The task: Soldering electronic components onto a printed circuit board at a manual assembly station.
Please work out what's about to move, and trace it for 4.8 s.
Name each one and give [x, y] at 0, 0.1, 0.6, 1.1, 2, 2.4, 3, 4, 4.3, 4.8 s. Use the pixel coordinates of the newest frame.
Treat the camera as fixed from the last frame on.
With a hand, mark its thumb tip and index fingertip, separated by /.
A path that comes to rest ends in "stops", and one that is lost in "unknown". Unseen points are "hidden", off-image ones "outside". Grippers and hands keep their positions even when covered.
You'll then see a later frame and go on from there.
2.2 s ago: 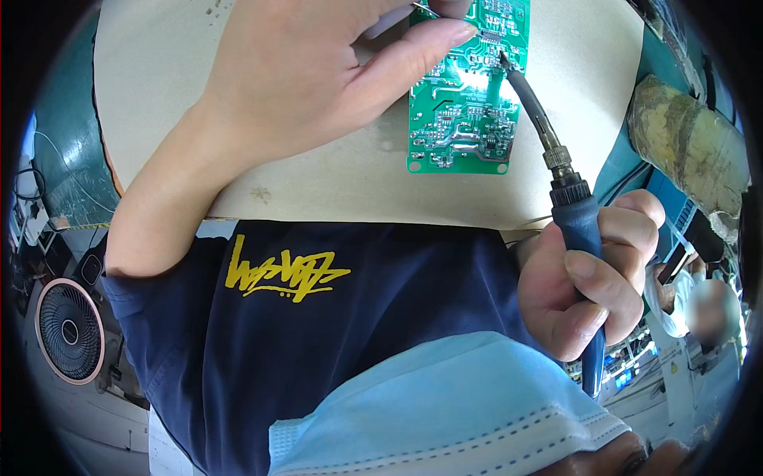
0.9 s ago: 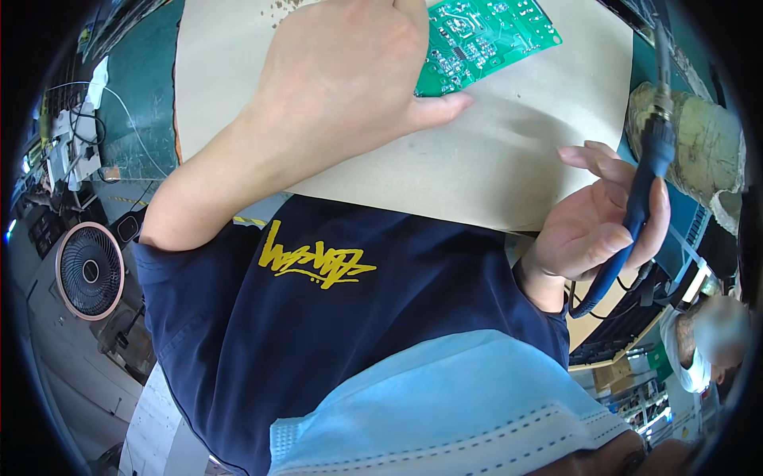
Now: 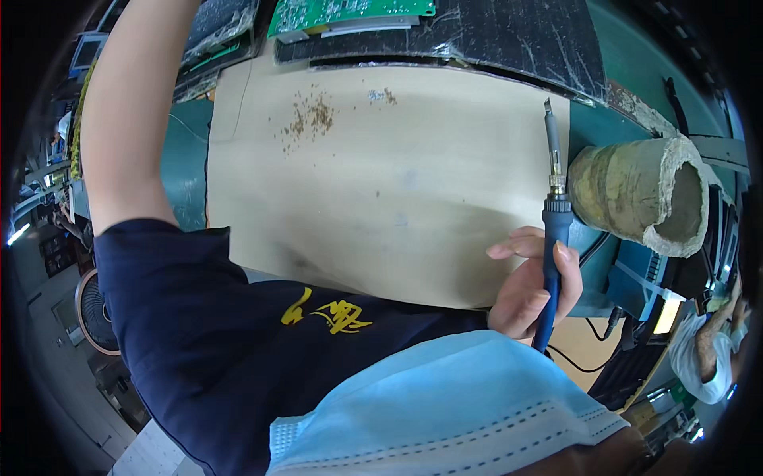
blue-handled soldering iron: [557, 217] [560, 213] [562, 206] [564, 207] [548, 190] [522, 213] [468, 191] [424, 159] [425, 148] [390, 225]
green printed circuit board: hidden hidden hidden hidden hidden [118, 144] [408, 224] [389, 204] [402, 211] [401, 213]
thin silver solder wire: [109, 137] [105, 131] [91, 111] [121, 129] [169, 157] [155, 200] [166, 234] [308, 190] [171, 207] hidden
right hand: [538, 303]/[561, 241] [543, 301]/[563, 240] [549, 303]/[570, 239] [561, 299]/[577, 232] [551, 262]/[565, 202] [536, 280]/[541, 215] [443, 255]/[478, 192] [403, 221]/[436, 163] [400, 212]/[432, 152] [401, 274]/[406, 229]

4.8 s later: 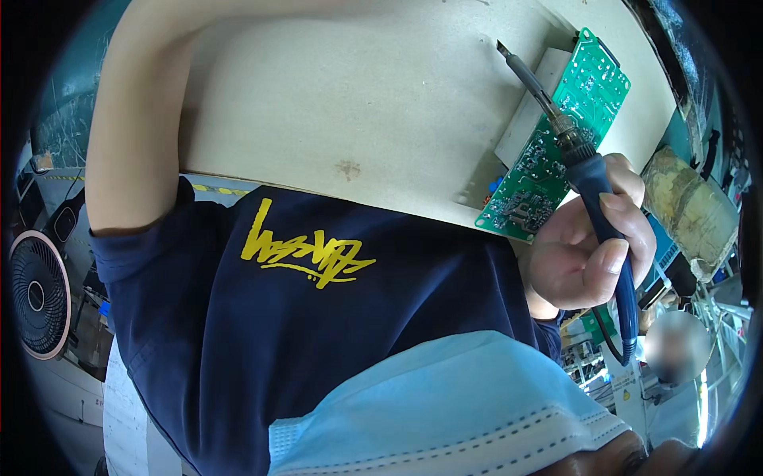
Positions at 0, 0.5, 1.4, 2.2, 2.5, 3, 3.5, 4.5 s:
blue-handled soldering iron: [584, 170] [572, 159] [605, 193] [573, 266] [573, 263] [573, 261] stops
thin silver solder wire: hidden hidden hidden [215, 71] [220, 77] [202, 76] [206, 66] [205, 59]
left hand: outside [449, 3]/outside [428, 11]/[431, 0] [562, 131]/[579, 132] [562, 144]/[581, 146] [561, 150]/[580, 152] stops
right hand: [616, 265]/[609, 191] [605, 245]/[592, 181] [623, 289]/[624, 236] [573, 342]/[580, 305] [571, 341]/[579, 302] [572, 337]/[580, 298] [570, 338]/[579, 299] [576, 330]/[581, 296]

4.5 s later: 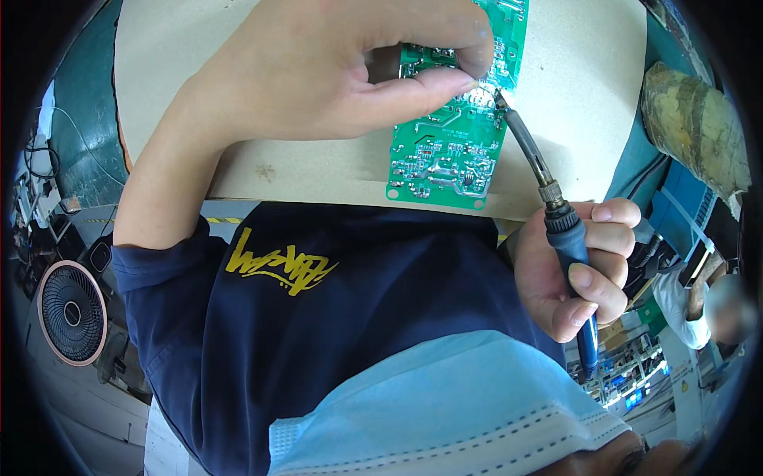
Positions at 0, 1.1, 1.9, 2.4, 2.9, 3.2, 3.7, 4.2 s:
blue-handled soldering iron: [563, 223] [596, 190] [594, 192] [593, 193] [592, 193] [603, 199] [583, 219] [566, 234]
left hand: [452, 73]/[462, 65] [448, 80]/[461, 69] [445, 82]/[453, 72] [448, 81]/[456, 71] [447, 82]/[456, 69] [438, 81]/[449, 67] stops
right hand: [578, 324]/[577, 274] [642, 260]/[623, 232] [638, 266]/[619, 235] [640, 263]/[620, 236] [638, 262]/[618, 235] [639, 274]/[625, 246] [600, 310]/[601, 271] [578, 332]/[577, 290]

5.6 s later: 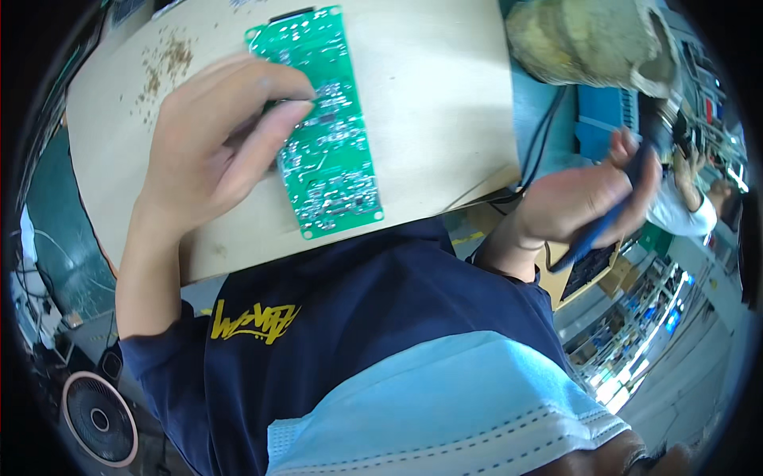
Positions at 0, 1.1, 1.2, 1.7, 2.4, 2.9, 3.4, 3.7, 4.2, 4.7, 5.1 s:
blue-handled soldering iron: [650, 149] [558, 89] [555, 82] [549, 84] [544, 69] [533, 69] [509, 68] [459, 49] [345, 44] [353, 35] outside
green printed circuit board: hidden hidden hidden hidden hidden hidden hidden [159, 112] [323, 114] [292, 131] [292, 131]
thin silver solder wire: [57, 246] [101, 122] hidden hidden [123, 119] [89, 116] [109, 182] [59, 348] [73, 324] [38, 290] [44, 241]
right hand: [624, 191]/[651, 153] [493, 136]/[537, 114] [492, 136]/[537, 114] [495, 148]/[535, 122] [508, 135]/[529, 98] [492, 128]/[521, 98] [471, 129]/[491, 99] [394, 148]/[419, 92] [312, 128]/[313, 74] [334, 84]/[333, 9] [442, 7]/outside

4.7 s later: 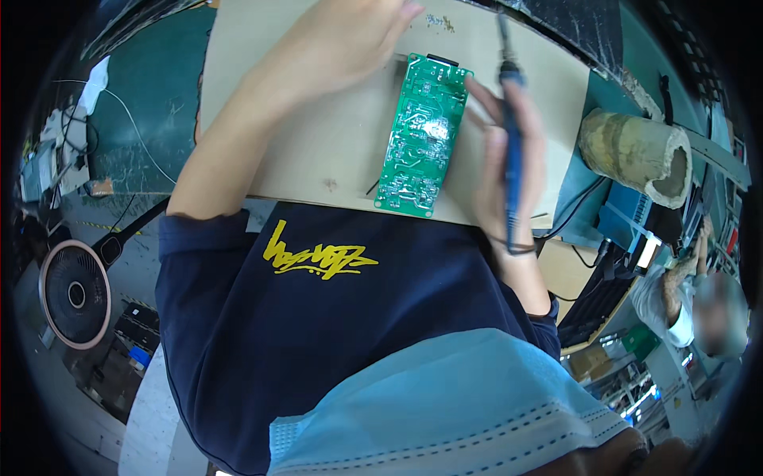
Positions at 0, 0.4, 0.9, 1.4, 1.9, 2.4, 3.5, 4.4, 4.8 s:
blue-handled soldering iron: [513, 107] [523, 83] [491, 83] [490, 84] [493, 86] [514, 97] [510, 200] stops
thin silver solder wire: [134, 125] [164, 88] [206, 59] [213, 55] [216, 55] [219, 51] [259, 94] stops
left hand: [410, 7]/outside [409, 10]/[412, 8] [420, 17]/[427, 12] [425, 27]/[434, 18] [433, 25]/[441, 17] [437, 62]/[438, 50] [441, 93]/[443, 89] stops
right hand: [490, 127]/[508, 84] [562, 120]/[545, 82] [513, 120]/[505, 87] [507, 120]/[500, 93] [508, 122]/[501, 95] [540, 143]/[528, 105] [523, 268]/[513, 230] [524, 263]/[511, 226] [529, 261]/[515, 222]

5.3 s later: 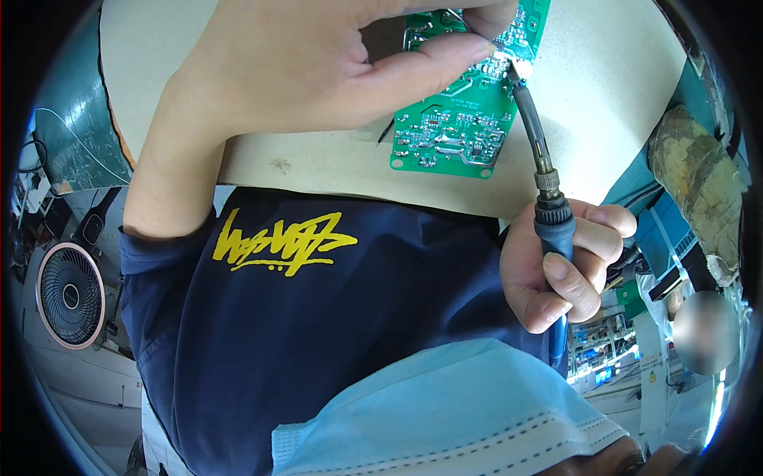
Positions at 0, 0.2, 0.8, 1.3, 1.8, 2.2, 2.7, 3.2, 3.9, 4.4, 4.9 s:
blue-handled soldering iron: [553, 214] [565, 223] [557, 228] [555, 226] [619, 227] [564, 153] [692, 237] [688, 219] [677, 167] [673, 142] [674, 151]
green printed circuit board: [471, 79] [471, 79] [471, 79] [471, 79] [471, 79] [467, 77] [550, 32] hidden hidden hidden hidden
thin silver solder wire: [79, 140] [77, 140] [73, 148] [78, 151] [71, 156] [51, 221] hidden hidden outside hidden hidden
left hand: [459, 31]/[471, 27] [456, 34]/[469, 31] [466, 38]/[474, 34] [476, 34]/[485, 33] [463, 15]/[471, 11] outside [485, 87]/outside unknown
right hand: [550, 326]/[551, 269] [561, 326]/[560, 274] [556, 343]/[557, 287] [547, 335]/[545, 276] [581, 345]/[617, 288] [494, 247]/[562, 177] [633, 294]/[689, 238] [635, 274]/[681, 223] [640, 249]/[673, 188] [640, 217]/[665, 159] [638, 213]/[665, 161]

